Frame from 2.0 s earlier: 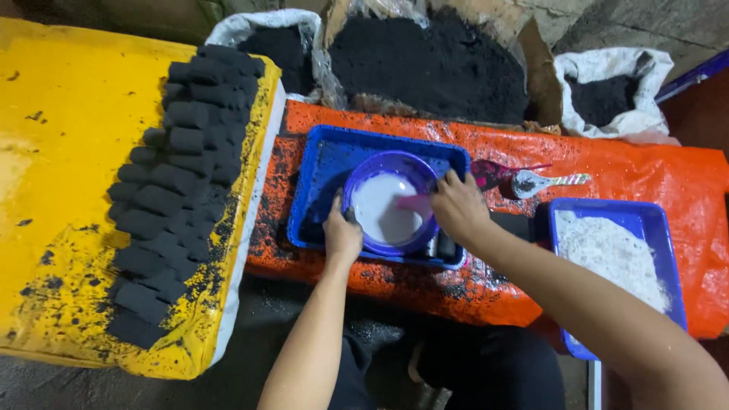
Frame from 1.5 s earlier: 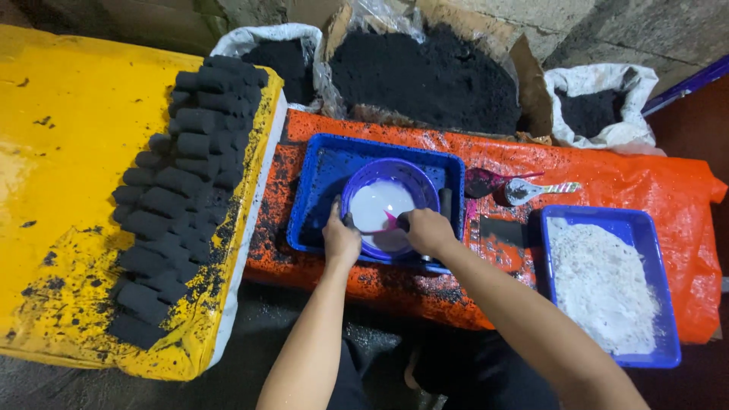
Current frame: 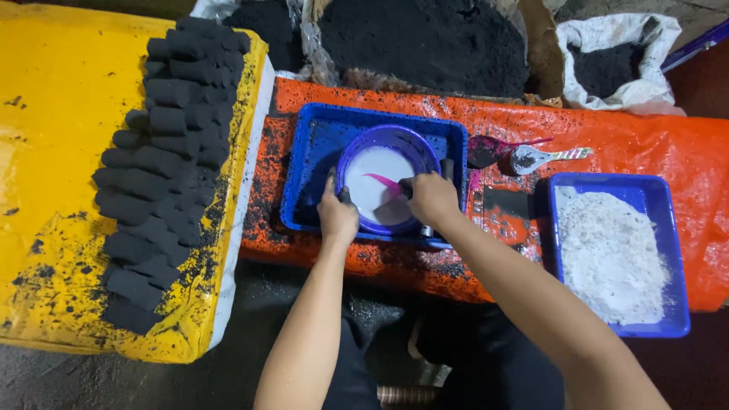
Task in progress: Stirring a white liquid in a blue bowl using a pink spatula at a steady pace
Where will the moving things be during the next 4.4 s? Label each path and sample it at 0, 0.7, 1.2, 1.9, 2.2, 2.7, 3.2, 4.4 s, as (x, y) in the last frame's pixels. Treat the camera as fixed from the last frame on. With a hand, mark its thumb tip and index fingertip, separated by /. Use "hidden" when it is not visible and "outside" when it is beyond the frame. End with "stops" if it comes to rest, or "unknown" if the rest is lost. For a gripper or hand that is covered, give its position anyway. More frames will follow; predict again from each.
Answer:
pink plastic spatula: (394, 188) (410, 148) (417, 177) (396, 171) (410, 151) (416, 154) (402, 195) (408, 157)
right hand: (413, 203)/(414, 196) (443, 166)/(426, 146) (440, 183)/(439, 182) (415, 198)/(411, 185) (449, 182)/(434, 158) (445, 169)/(441, 164) (426, 208)/(423, 207) (445, 166)/(427, 156)

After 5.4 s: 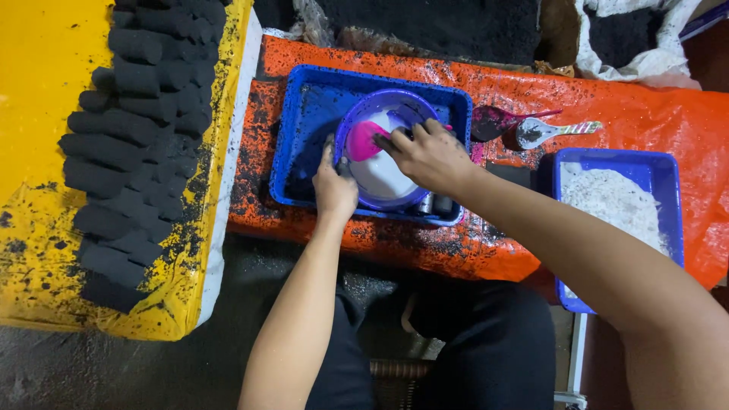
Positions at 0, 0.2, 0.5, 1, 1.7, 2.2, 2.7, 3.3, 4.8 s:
pink plastic spatula: (372, 139) (392, 122) (416, 146) (391, 167) (403, 124) (417, 109) (426, 130) (392, 162) (433, 110)
right hand: (399, 147)/(393, 145) (420, 140)/(420, 140) (446, 181)/(445, 168) (407, 185)/(412, 184) (416, 145)/(416, 138) (474, 140)/(460, 125) (452, 130)/(445, 123) (413, 179)/(415, 172) (473, 108)/(452, 91)

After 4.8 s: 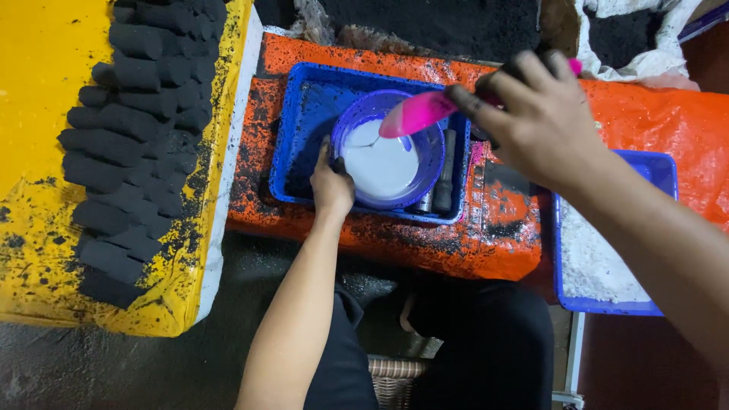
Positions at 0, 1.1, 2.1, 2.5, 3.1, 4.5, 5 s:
pink plastic spatula: (433, 107) (389, 143) (421, 138) (420, 163) (421, 157) (411, 170) (412, 174)
right hand: (473, 105)/(452, 89) (414, 171)/(403, 159) (463, 158)/(450, 142) (450, 187)/(443, 172) (448, 196)/(443, 169) (440, 204)/(432, 184) (439, 209)/(430, 186)

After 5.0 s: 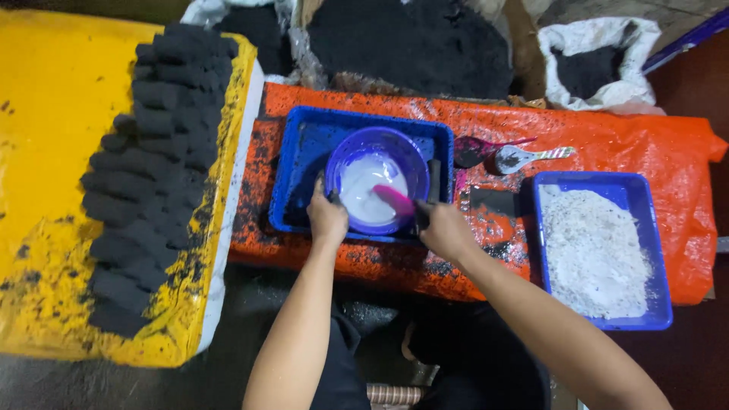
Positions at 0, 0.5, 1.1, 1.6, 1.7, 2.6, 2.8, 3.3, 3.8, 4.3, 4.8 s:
pink plastic spatula: (399, 202) (405, 189) (405, 190) (405, 191) (414, 187) (400, 203) (405, 197) (402, 196) (400, 195) (399, 190) (389, 190)
right hand: (425, 233)/(416, 212) (428, 231)/(422, 206) (426, 231)/(421, 211) (426, 231)/(420, 204) (437, 227)/(433, 194) (423, 235)/(416, 218) (426, 235)/(420, 228) (423, 238)/(419, 214) (421, 233)/(413, 217) (416, 225)/(412, 208) (414, 224)/(408, 200)

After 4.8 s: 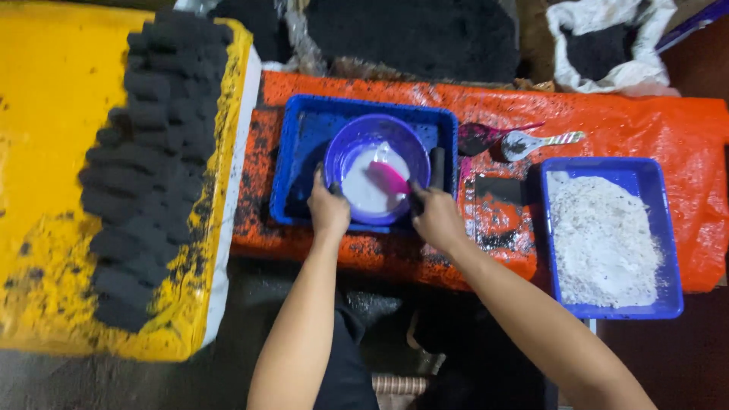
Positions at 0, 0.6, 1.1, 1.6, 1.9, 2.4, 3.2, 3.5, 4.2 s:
pink plastic spatula: (392, 180) (392, 174) (394, 180) (389, 177) (392, 184) (388, 178) (396, 162) (396, 165) (376, 181)

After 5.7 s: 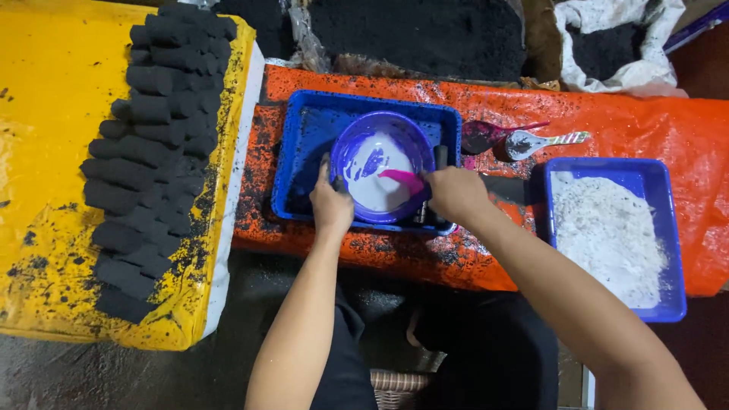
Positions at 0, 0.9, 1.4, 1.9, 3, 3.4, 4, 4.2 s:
pink plastic spatula: (407, 179) (419, 128) (417, 142) (393, 183) (400, 132) (405, 161) (384, 164) (392, 138)
right hand: (436, 201)/(433, 189) (451, 163)/(443, 141) (449, 155)/(443, 148) (411, 196)/(413, 191) (456, 147)/(432, 131) (436, 168)/(432, 164) (394, 178)/(394, 176) (406, 158)/(405, 153)

